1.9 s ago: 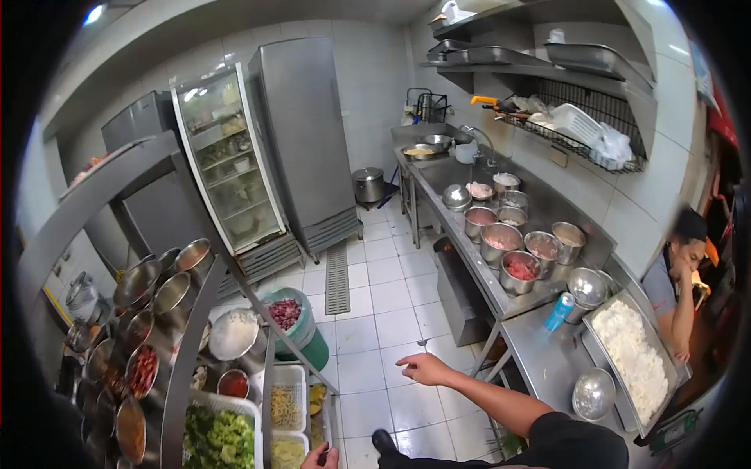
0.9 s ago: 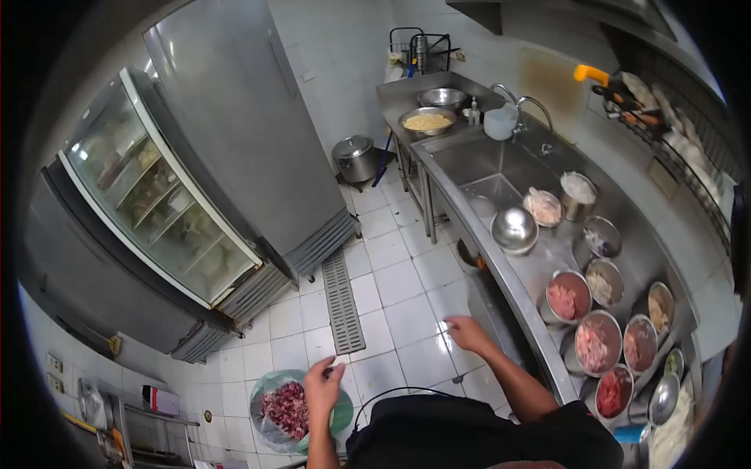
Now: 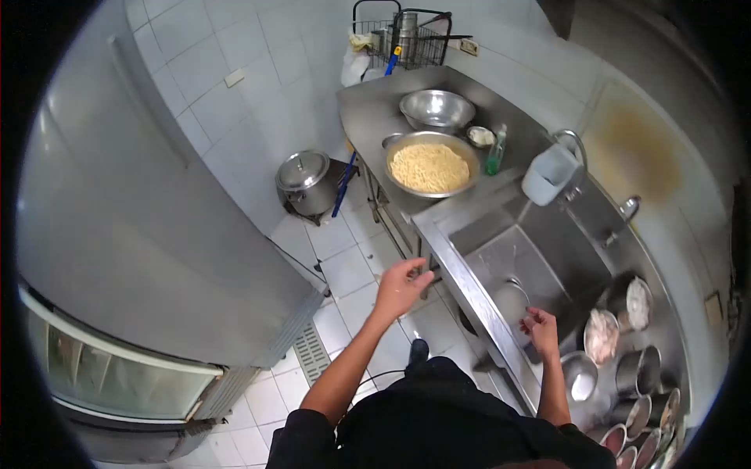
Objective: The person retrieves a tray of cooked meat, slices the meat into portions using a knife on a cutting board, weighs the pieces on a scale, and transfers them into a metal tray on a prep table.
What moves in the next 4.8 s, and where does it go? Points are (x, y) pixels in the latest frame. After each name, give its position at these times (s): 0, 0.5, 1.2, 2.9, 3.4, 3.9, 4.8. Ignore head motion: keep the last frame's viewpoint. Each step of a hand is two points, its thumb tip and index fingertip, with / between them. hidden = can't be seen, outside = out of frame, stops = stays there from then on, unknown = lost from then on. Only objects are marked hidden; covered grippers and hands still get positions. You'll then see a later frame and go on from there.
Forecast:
left hand: (429, 270)/(422, 257) (420, 84)/(415, 68) outside unknown
right hand: (526, 315)/(525, 307) (494, 117)/(498, 111) unknown

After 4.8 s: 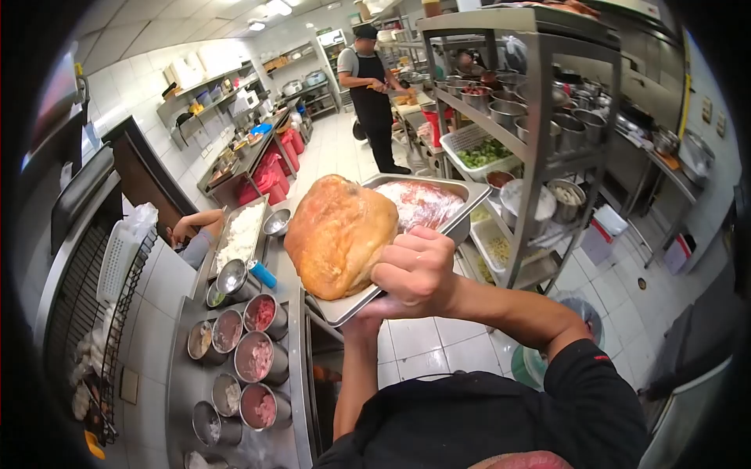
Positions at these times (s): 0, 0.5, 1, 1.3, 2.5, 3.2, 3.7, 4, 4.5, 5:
metal tray with large slabs of pork: (387, 234) (359, 164) (372, 136) (380, 126) (412, 125) (419, 115) stops
left hand: (320, 273)/(336, 239) (316, 198)/(330, 184) (345, 152)/(357, 145) (356, 140)/(366, 134) (398, 121)/(408, 125) (396, 117)/(400, 125) (399, 129)/(403, 130) (402, 133)/(408, 134) (401, 137)/(407, 136) (391, 140)/(397, 139)
right hand: (362, 301)/(397, 277) (343, 189)/(359, 178) (355, 147)/(367, 142) (367, 133)/(376, 130) (387, 126)/(389, 124) (397, 121)/(399, 120) (403, 158)/(405, 159) (405, 176)/(406, 179) (403, 196)/(404, 200) (399, 206)/(400, 210)

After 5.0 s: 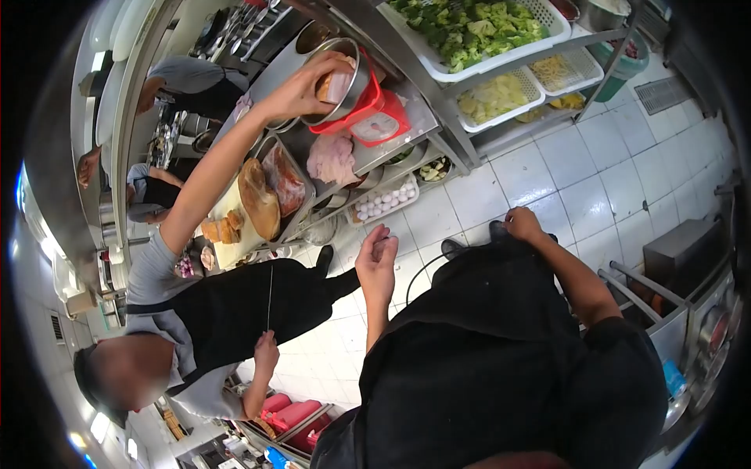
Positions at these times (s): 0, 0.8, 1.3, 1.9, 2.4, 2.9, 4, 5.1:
left hand: (393, 236)/(381, 223) (402, 233)/(391, 221) (400, 235)/(389, 223) (407, 225)/(395, 213) (405, 224)/(393, 214) (406, 226)/(396, 216) (399, 225)/(389, 216) (332, 227)/(321, 222)

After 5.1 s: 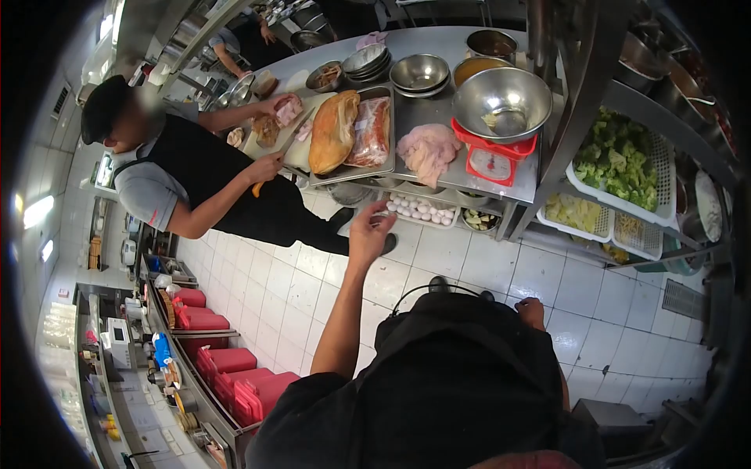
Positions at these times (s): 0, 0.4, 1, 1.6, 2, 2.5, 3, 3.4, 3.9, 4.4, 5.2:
large knife with orange handle: (282, 149) (282, 149) (282, 149) (282, 149) (282, 149) (253, 124) (262, 129) (279, 148) (303, 166) (303, 165) (333, 180)
square piece of pork belly: (287, 110) (287, 110) (287, 110) (287, 110) (287, 110) (287, 110) (287, 110) (287, 110) (287, 110) (287, 110) (270, 101)
left hand: (393, 213)/(385, 199) (379, 191)/(371, 179) (379, 197)/(370, 184) (317, 202)/(311, 192) (281, 177)/(275, 167) (284, 154)/(281, 143) (278, 157)/(278, 153) (294, 140)/(294, 132) (302, 121)/(309, 120) (295, 87)/(294, 83) (267, 110)/(271, 78)
right hand: (516, 301)/(520, 301) (519, 303)/(521, 303) (522, 306)/(519, 303) (488, 282)/(487, 280) (369, 249)/(367, 246) (285, 207)/(288, 204) (279, 151)/(283, 155) (276, 162)/(285, 158) (285, 198)/(297, 193) (292, 197)/(304, 191) (302, 209)/(311, 203)

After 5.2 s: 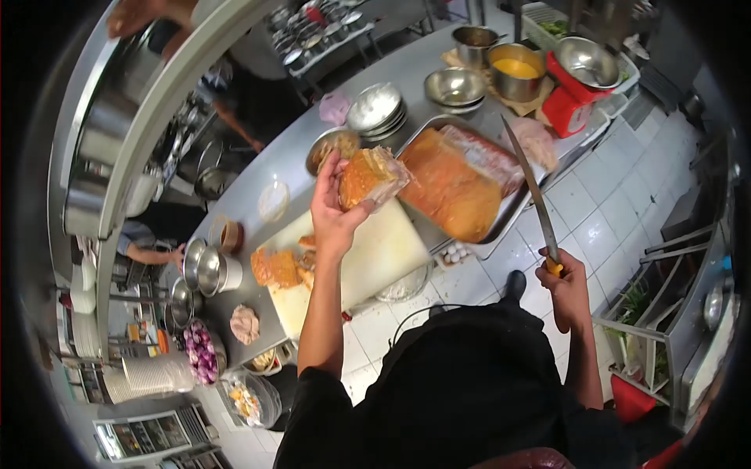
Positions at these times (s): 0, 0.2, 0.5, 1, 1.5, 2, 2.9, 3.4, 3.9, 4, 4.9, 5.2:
large knife with orange handle: (540, 211) (594, 196) (647, 199) (656, 216) (654, 215) (646, 206) (376, 213) hidden hidden hidden hidden (355, 233)
square piece of pork belly: (372, 178) (465, 107) (578, 43) (576, 67) (582, 69) (579, 52) (367, 464) outside outside outside hidden hidden
left hand: (374, 198)/(340, 146) (463, 120)/(437, 64) (581, 48)/(559, 11) (581, 76)/(571, 43) (586, 76)/(575, 39) (579, 57)/(558, 40) outside/(367, 467) outside outside outside outside outside
right hand: (538, 270)/(540, 254) (586, 245)/(587, 234) (634, 235)/(635, 226) (643, 245)/(643, 239) (641, 242)/(640, 236) (630, 236)/(631, 225) (385, 210)/(387, 198) (293, 327)/(287, 316) outside outside outside (435, 420)/(427, 419)

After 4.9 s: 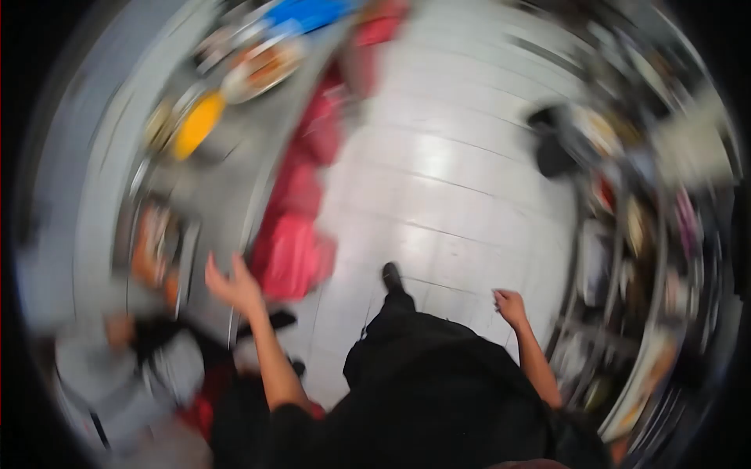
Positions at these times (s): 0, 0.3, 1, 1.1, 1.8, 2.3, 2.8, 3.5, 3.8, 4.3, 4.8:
large knife with orange handle: hidden (632, 410) (632, 410) (633, 409) (622, 410) (606, 428) (603, 432) (598, 454) outside outside outside
browned irregular pork chunk: (646, 386) (646, 386) (646, 386) (646, 386) (643, 382) (631, 394) (629, 410) outside outside outside outside
left hand: (234, 250)/(212, 250) (501, 250)/(496, 225) (639, 395)/(648, 383) (643, 396)/(650, 381) (646, 390)/(646, 378) (634, 400)/(633, 394) (634, 415)/(631, 411) unknown
right hand: (496, 290)/(493, 290) (539, 373)/(542, 364) (610, 429)/(613, 428) (618, 425)/(621, 425) (615, 425)/(615, 425) (595, 448)/(595, 443) (592, 451)/(592, 449) outside outside outside outside

